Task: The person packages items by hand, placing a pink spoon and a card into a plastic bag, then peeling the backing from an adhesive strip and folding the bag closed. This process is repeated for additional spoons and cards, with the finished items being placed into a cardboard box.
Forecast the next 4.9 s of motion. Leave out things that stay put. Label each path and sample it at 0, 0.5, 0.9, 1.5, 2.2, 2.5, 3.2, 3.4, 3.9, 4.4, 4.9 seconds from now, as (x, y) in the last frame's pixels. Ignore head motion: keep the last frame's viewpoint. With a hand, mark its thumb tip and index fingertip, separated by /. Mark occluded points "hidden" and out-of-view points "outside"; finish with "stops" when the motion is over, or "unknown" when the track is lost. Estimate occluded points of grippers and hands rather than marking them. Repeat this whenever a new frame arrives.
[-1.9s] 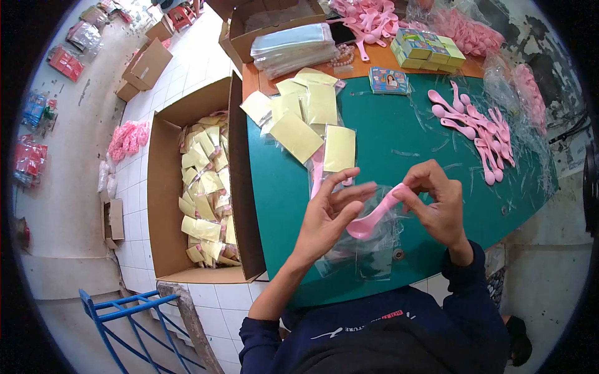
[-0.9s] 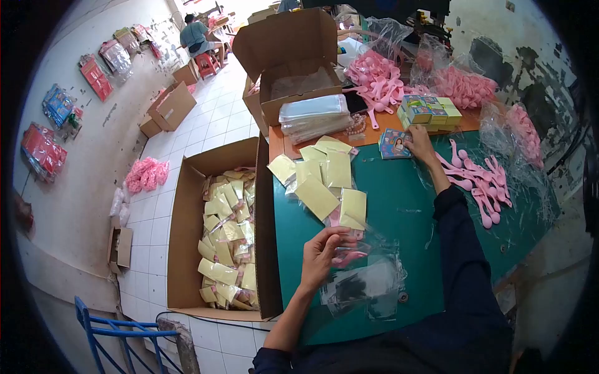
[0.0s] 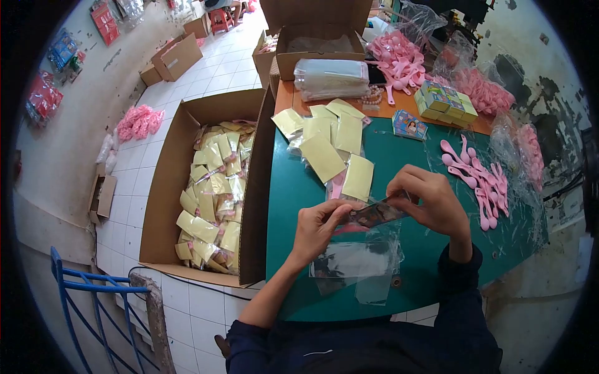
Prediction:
pink plastic spoon: (350, 227) (353, 234) (351, 233) (373, 225) (368, 216) (320, 266) (323, 264) (321, 264) (321, 263) (328, 262) (328, 265)
clear plastic bag: (367, 221) (370, 225) (375, 221) (378, 214) (362, 211) (309, 252) (315, 249) (315, 248) (313, 254) (315, 251) (314, 247)
picture card with yellow back: (378, 213) (372, 223) (381, 220) (380, 211) (350, 204) (306, 241) (314, 236) stops
left hand: (348, 205)/(354, 205) (359, 215)/(361, 209) (354, 214)/(350, 211) (352, 228)/(346, 194) (310, 227)/(290, 194) (307, 283)/(285, 255) (311, 282)/(298, 261) (302, 283)/(290, 258) (304, 294)/(285, 261) (297, 292)/(288, 270) (309, 279)/(293, 251)
right hand: (395, 202)/(394, 190) (380, 219)/(383, 204) (393, 218)/(401, 201) (387, 210)/(398, 200) (365, 216)/(370, 201) (337, 287)/(325, 266) (329, 253)/(317, 239) (330, 251)/(318, 238) (328, 250)/(318, 239) (317, 297)/(315, 288) (320, 300)/(318, 293)

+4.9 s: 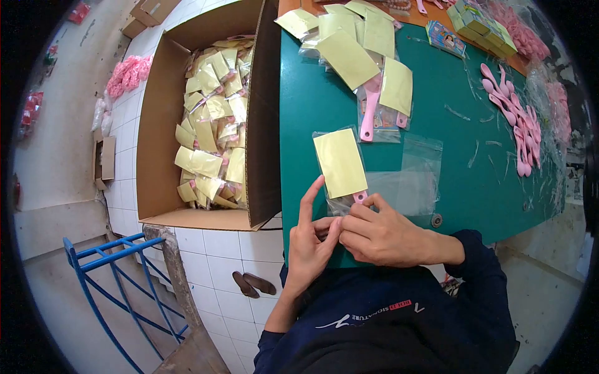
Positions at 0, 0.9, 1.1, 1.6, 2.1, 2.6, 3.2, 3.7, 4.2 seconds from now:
pink plastic spoon: (359, 196) (366, 207) (367, 217) (366, 220) (362, 218) (371, 170) (351, 99) stops
clear plastic bag: (342, 173) (352, 201) (350, 203) (342, 190) (337, 192) (334, 134) (323, 88) stops
picture card with yellow back: (341, 163) (344, 175) (345, 183) (341, 188) (336, 189) (331, 129) (320, 85) stops
pink plastic spoon: (491, 79) (491, 79) (491, 79) (491, 79) (491, 79) (491, 79) (491, 79) (484, 84) (482, 98)
clear plastic bag: (420, 173) (420, 173) (420, 173) (420, 173) (420, 173) (420, 173) (420, 173) (446, 161) (431, 169)
left hand: (339, 218)/(316, 181) (326, 232)/(331, 221) (335, 235)/(332, 228) (342, 233)/(333, 224) (337, 235)/(327, 209) (333, 191)/(322, 146) (413, 169)/(408, 152) (426, 172)/(414, 133) (418, 171)/(418, 158)
right hand: (352, 245)/(351, 236) (377, 222)/(377, 213) (379, 230)/(380, 221) (374, 211)/(379, 207) (370, 214)/(366, 184) (398, 181)/(391, 150) (490, 88)/(488, 80) (496, 92)/(496, 88) (503, 97)/(498, 91)

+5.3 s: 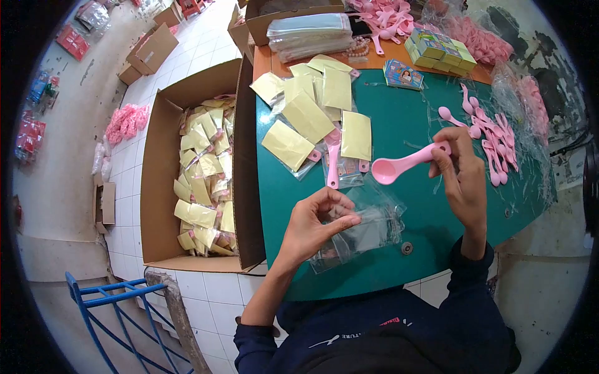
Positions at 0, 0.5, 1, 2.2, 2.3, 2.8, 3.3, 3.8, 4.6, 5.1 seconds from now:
pink plastic spoon: (410, 162) (385, 194) (351, 205) (341, 216) (342, 213) (362, 222) (362, 221) (361, 221) (327, 247) (326, 248)
clear plastic bag: (367, 210) (368, 215) (365, 199) (351, 202) (354, 200) (370, 212) (374, 216) (360, 211) (315, 236) (311, 238)
picture card with yellow back: (403, 75) (403, 75) (403, 75) (398, 86) (396, 133) (383, 201) (370, 206) (359, 205) (307, 221) (307, 223)
left hand: (355, 219)/(348, 207) (364, 215)/(362, 192) (343, 184)/(365, 186) (331, 180)/(351, 181) (333, 179)/(353, 180) (363, 201)/(370, 188) (365, 210)/(347, 161) (321, 232)/(307, 190) (323, 276)/(296, 244) (314, 288)/(294, 259)
right hand: (437, 148)/(437, 140) (409, 174)/(414, 158) (411, 70)/(402, 74) (416, 78)/(413, 67) (415, 114)/(411, 101) (389, 195)/(393, 180) (378, 207)/(366, 200) (380, 200)/(378, 189) (318, 230)/(317, 190) (331, 295)/(326, 284)

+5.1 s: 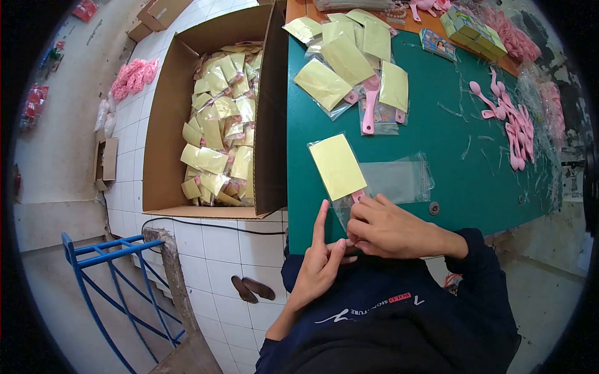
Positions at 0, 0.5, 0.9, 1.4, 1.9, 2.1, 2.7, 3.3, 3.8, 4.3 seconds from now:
pink plastic spoon: (358, 195) (355, 205) (357, 201) (362, 204) (357, 198) (355, 196) (354, 196) (351, 77) (345, 88) (345, 88)
clear plastic bag: (342, 182) (344, 194) (344, 188) (345, 186) (334, 175) (332, 172) (330, 170) (335, 53) (328, 63) (328, 63)
picture card with yellow back: (338, 166) (335, 174) (335, 171) (338, 175) (332, 170) (330, 168) (328, 165) (334, 50) (327, 60) (327, 60)
pink plastic spoon: (482, 95) (482, 95) (482, 95) (482, 95) (482, 95) (482, 95) (482, 95) (482, 95) (490, 78) (443, 148)
left hand: (342, 239)/(321, 205) (341, 227)/(340, 199) (346, 227)/(360, 220) (344, 222)/(341, 218) (337, 210)/(333, 207) (333, 206)/(327, 199) (335, 205)/(333, 176) (349, 88)/(340, 59) (399, 169)/(402, 154) (390, 156)/(383, 138)
right hand: (360, 248)/(357, 234) (459, 203)/(453, 195) (432, 184)/(428, 151) (382, 210)/(381, 201) (368, 185)/(370, 183) (366, 182)/(368, 179) (362, 191)/(349, 163) (457, 86)/(451, 63) (503, 90)/(498, 83) (468, 135)/(464, 125)

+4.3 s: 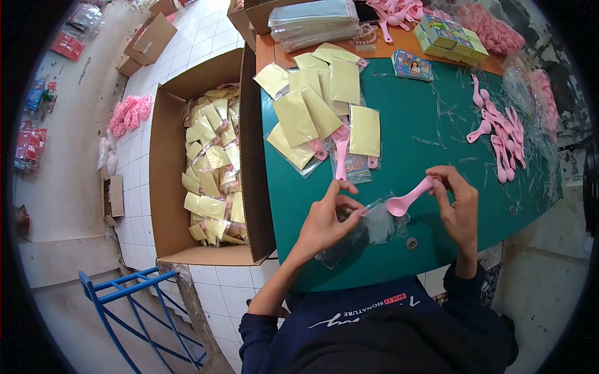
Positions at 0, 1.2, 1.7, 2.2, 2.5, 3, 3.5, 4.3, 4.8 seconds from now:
pink plastic spoon: (410, 196) (348, 204) (332, 199) (344, 197) (357, 214) (349, 225) (356, 250) (343, 247) (334, 246)
clear plastic bag: (360, 227) (351, 204) (347, 188) (353, 187) (365, 209) (353, 222) (357, 244) (319, 233) (321, 228)
picture card with yellow back: (413, 66) (413, 66) (412, 64) (392, 160) (381, 200) (356, 214) (354, 242) (323, 217) (322, 218)
left hand: (358, 211)/(352, 194) (345, 185)/(357, 190) (316, 174)/(338, 176) (336, 172)/(349, 175) (356, 195)/(358, 188) (329, 236)/(322, 197) (331, 254)/(326, 228) (309, 273)/(303, 246) (312, 256)/(299, 224)
right hand: (435, 181)/(431, 172) (376, 198)/(374, 184) (424, 64)/(428, 52) (419, 143)/(400, 130) (394, 191)/(388, 178) (381, 209)/(381, 197) (374, 240)/(382, 234) (324, 280)/(323, 268) (337, 289)/(333, 280)

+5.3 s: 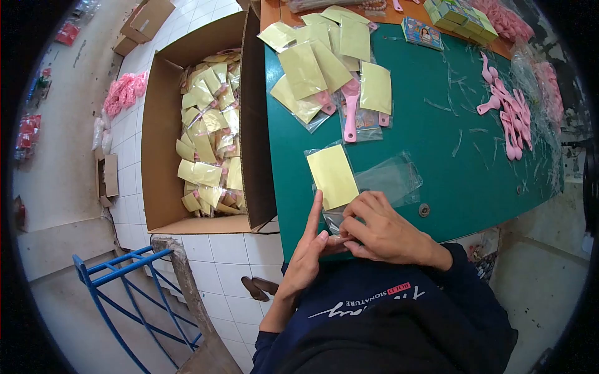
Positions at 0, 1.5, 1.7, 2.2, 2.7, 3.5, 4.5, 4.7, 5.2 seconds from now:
pink plastic spoon: hidden (357, 201) (358, 202) (356, 203) (359, 204) (351, 202) (341, 74) stops
clear plastic bag: (333, 185) (337, 186) (338, 187) (339, 190) (339, 192) (326, 178) (328, 48) stops
picture card with yellow back: (332, 177) (333, 178) (332, 177) (332, 177) (333, 179) (325, 175) (327, 46) stops
pink plastic spoon: (489, 106) (489, 106) (489, 106) (489, 106) (489, 106) (489, 106) (484, 109) (485, 121) (433, 167)
clear plastic bag: (387, 181) (387, 181) (387, 181) (387, 181) (387, 181) (387, 181) (399, 172) stops
left hand: (325, 231)/(316, 196) (340, 227)/(352, 210) (340, 229)/(352, 212) (338, 229)/(351, 211) (339, 235)/(335, 228) (323, 207)/(310, 196) (378, 176)/(379, 155) (380, 178)/(384, 156) (377, 171)/(371, 161)
right hand: (350, 243)/(349, 232) (390, 230)/(383, 214) (406, 223)/(400, 213) (394, 218)/(388, 189) (371, 222)/(369, 214) (351, 188)/(358, 187) (495, 114)/(491, 103) (494, 125)/(489, 114) (462, 152)/(456, 140)

